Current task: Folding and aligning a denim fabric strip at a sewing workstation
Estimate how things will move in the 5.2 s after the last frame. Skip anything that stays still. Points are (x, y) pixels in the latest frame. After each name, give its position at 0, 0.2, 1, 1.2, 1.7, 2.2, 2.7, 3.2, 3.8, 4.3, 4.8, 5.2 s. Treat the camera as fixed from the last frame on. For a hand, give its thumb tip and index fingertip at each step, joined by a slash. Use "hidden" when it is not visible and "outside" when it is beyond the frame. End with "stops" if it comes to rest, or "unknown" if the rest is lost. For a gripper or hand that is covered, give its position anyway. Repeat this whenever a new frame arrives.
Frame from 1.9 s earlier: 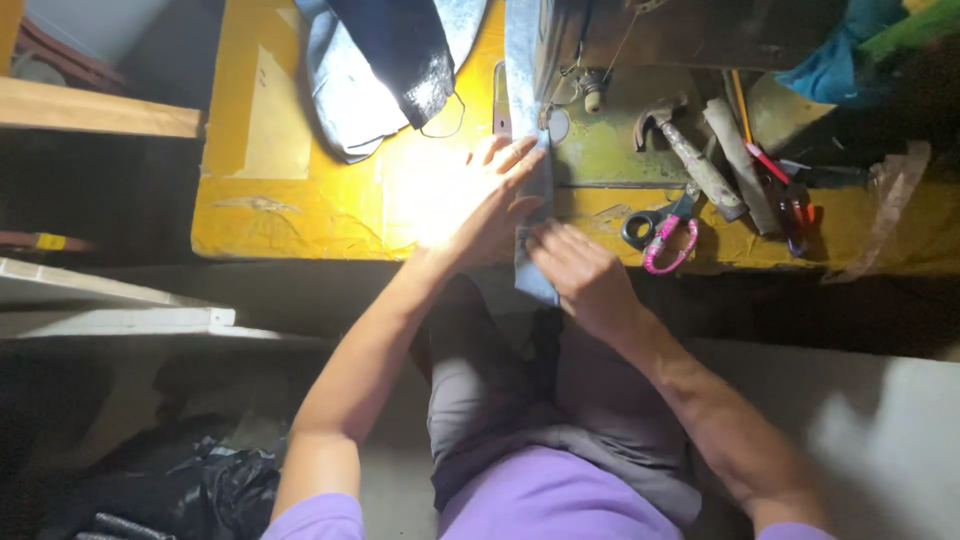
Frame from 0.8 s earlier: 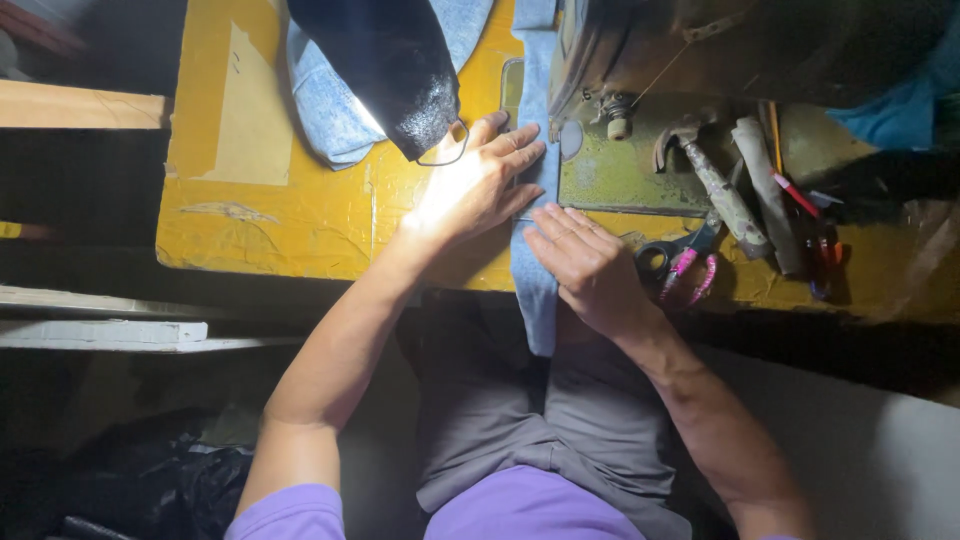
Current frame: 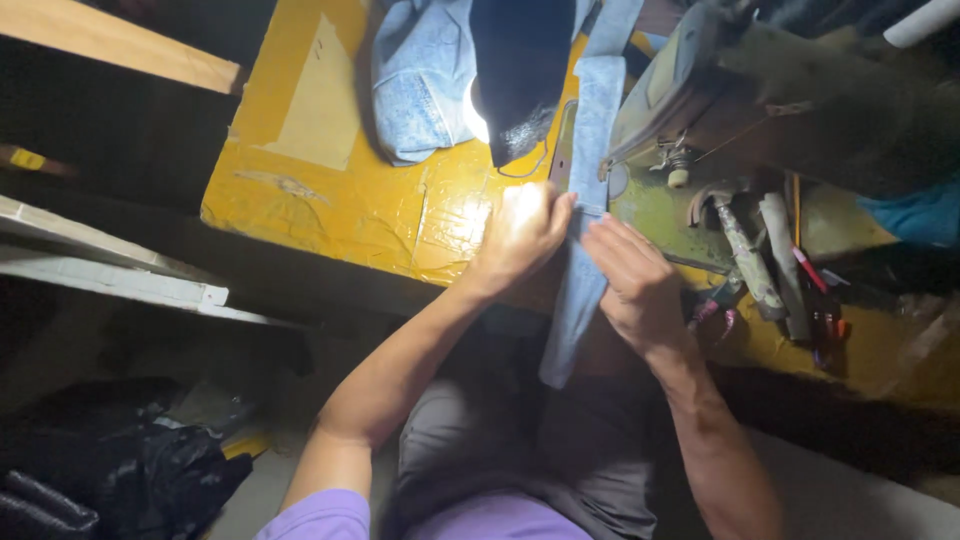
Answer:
light blue denim strip: (590, 195) (589, 208) (596, 182) (589, 193) (585, 212) (584, 217) (578, 232) (580, 217) (580, 217) (580, 219) (581, 231) (586, 219)
claw hammer with wrapped handle: (738, 245) (738, 245) (738, 245) (738, 245) (717, 263) (667, 243) (602, 245) (626, 235) (676, 262) (690, 263) (612, 247) (695, 295)
left hand: (570, 197)/(552, 209) (594, 192)/(573, 234) (606, 228)/(603, 225) (601, 261)/(605, 223) (589, 294)/(589, 248) (583, 305)/(575, 261) (579, 303)/(570, 262) (578, 301)/(570, 261) (573, 302)/(570, 262) (574, 303)/(572, 267) (555, 315)/(576, 271) (559, 294)/(588, 277)
right hand: (601, 257)/(582, 240) (607, 260)/(584, 243) (592, 279)/(572, 276) (706, 274)/(694, 261) (715, 288)/(729, 275) (641, 281)/(657, 243) (601, 268)/(607, 233) (617, 277)/(632, 253) (661, 325)/(685, 284) (650, 317)/(696, 299) (606, 285)/(620, 249) (694, 349)/(692, 320)

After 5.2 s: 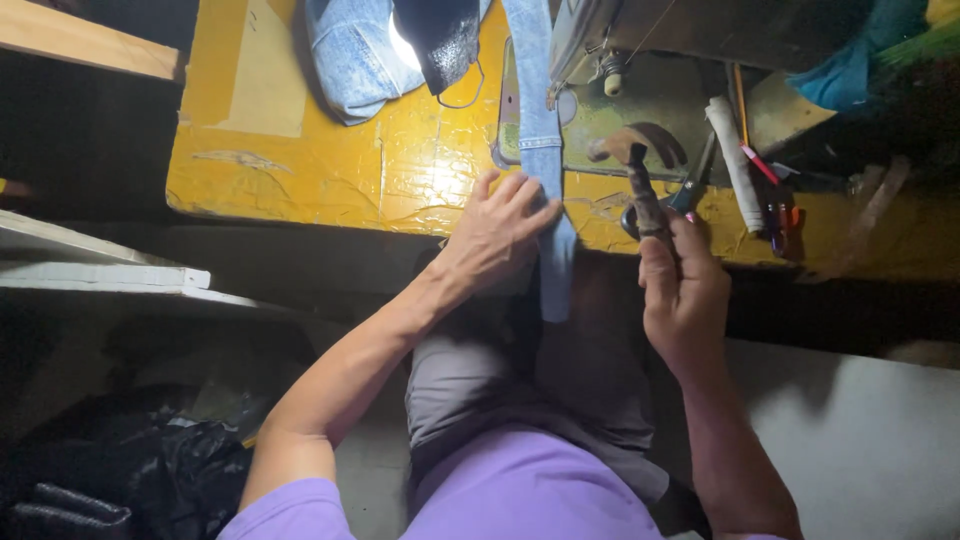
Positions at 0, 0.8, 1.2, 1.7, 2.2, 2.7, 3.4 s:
light blue denim strip: (542, 145) (517, 111) (539, 142) (539, 144) (534, 151) (542, 142) (541, 117)
claw hammer with wrapped handle: (643, 187) (617, 204) (657, 166) (581, 147) (558, 147) (666, 150) (664, 165)
left hand: (529, 224)/(553, 203) (437, 133)/(449, 110) (533, 241)/(556, 219) (525, 246)/(554, 220) (520, 246)/(552, 219) (527, 236)/(559, 183) (517, 182)/(550, 151)
right hand: (651, 240)/(647, 215) (626, 245)/(635, 224) (655, 221)/(667, 186) (587, 181)/(598, 156) (565, 180)/(571, 150) (667, 177)/(685, 154) (540, 185)/(551, 151)

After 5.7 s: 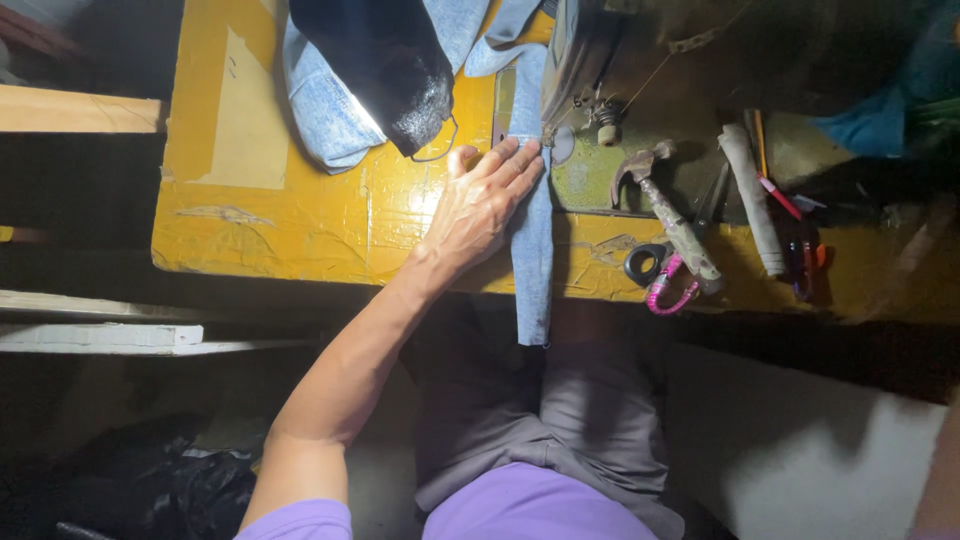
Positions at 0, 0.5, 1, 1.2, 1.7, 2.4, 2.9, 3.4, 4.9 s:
light blue denim strip: (533, 187) (536, 190) (535, 192) (532, 167) (521, 182) (518, 187) (519, 154) (516, 126) (516, 153)
left hand: (520, 191)/(540, 164) (519, 190)/(541, 164) (516, 195)/(540, 161) (527, 210)/(550, 197) (530, 241)/(535, 227) (528, 238)/(550, 241) (522, 235)/(561, 248) (519, 213)/(549, 223) (536, 217)/(557, 216)

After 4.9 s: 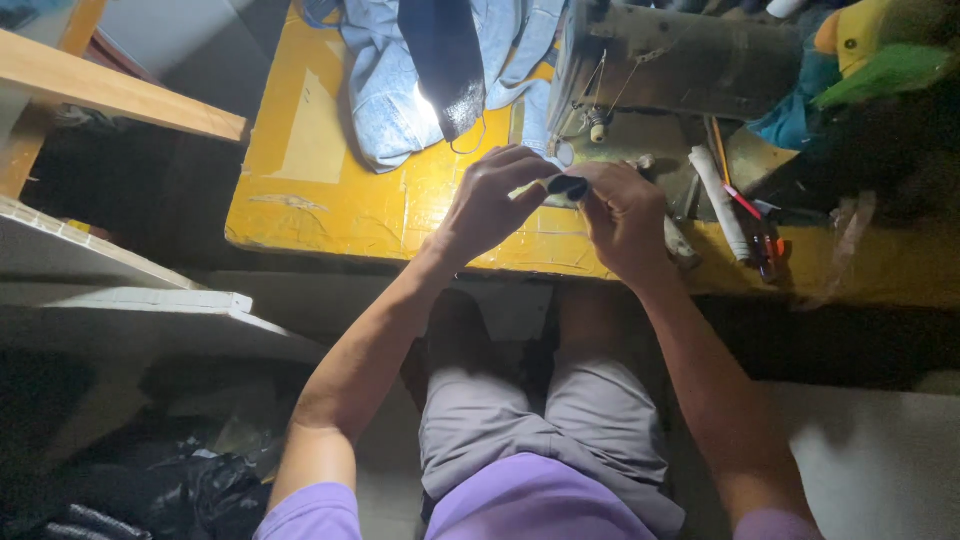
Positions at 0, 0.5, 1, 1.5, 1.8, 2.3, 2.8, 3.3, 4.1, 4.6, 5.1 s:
light blue denim strip: (537, 127) (539, 136) (539, 127) (551, 165) (545, 166) (544, 158) (545, 168) (540, 137) (539, 123) (538, 119) (541, 112)
left hand: (550, 184)/(565, 178) (544, 183)/(554, 187) (538, 167)/(554, 154) (539, 172)/(545, 166) (536, 208)/(535, 198) (549, 231)/(550, 179) (550, 212)/(550, 160) (548, 219)/(545, 170) (540, 214)/(544, 170) (518, 201)/(541, 196) (516, 184)/(547, 182)
right hand: (569, 183)/(558, 178) (563, 187)/(556, 176) (564, 160)/(557, 157) (588, 194)/(581, 179) (541, 284)/(530, 272) (540, 288)/(533, 277) (541, 264)/(533, 254) (553, 256)/(533, 237) (559, 242)/(541, 226) (564, 231)/(553, 227) (564, 216)/(558, 213)

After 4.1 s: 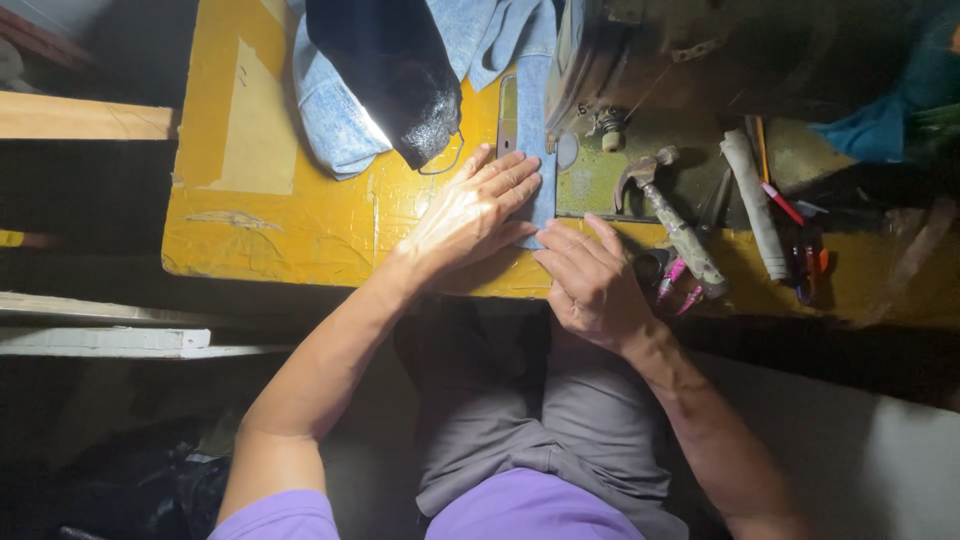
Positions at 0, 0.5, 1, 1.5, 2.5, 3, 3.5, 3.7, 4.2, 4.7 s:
light blue denim strip: (533, 120) (531, 116) (534, 105) (532, 91) (528, 71) (521, 26) (492, 82) (498, 96) stops
left hand: (535, 229)/(540, 176) (508, 218)/(536, 210) (505, 193)/(544, 192) (504, 175)/(536, 173) (504, 151)/(531, 143) (502, 95)/(511, 97) (466, 148)/(511, 134) (469, 179)/(518, 156) (469, 166)/(532, 159) (458, 143)/(537, 146)
right hand: (557, 275)/(535, 255) (564, 259)/(550, 255) (564, 240)/(557, 237) (614, 318)/(605, 306) unknown

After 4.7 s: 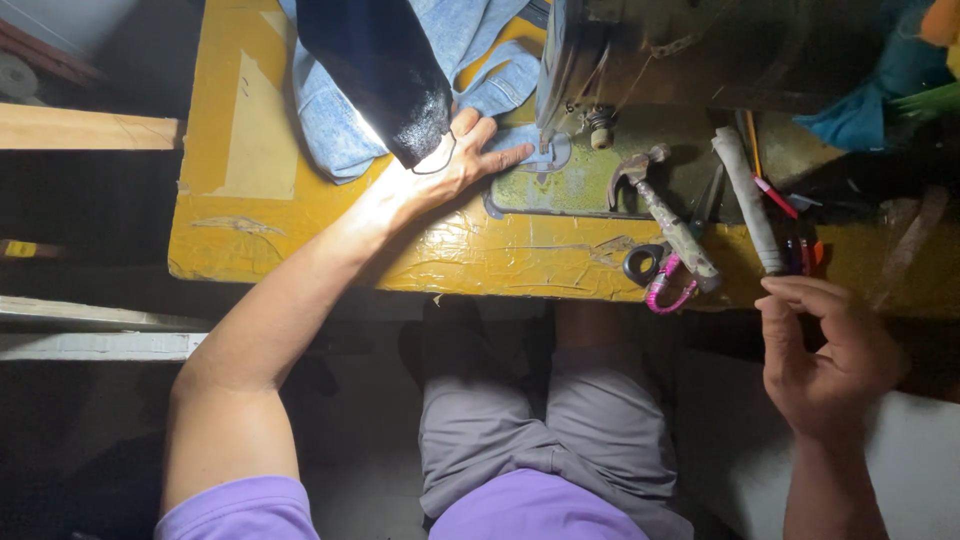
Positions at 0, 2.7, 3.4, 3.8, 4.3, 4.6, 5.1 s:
light blue denim strip: (504, 84) (489, 89) (476, 232) (525, 339) (535, 328) (523, 305) (519, 296)
left hand: (463, 139)/(541, 139) (468, 170)/(484, 153) (476, 376)/(465, 318) (523, 526)/(519, 521) (524, 245)/(532, 202) (516, 235)/(525, 199) (521, 207)/(509, 221)

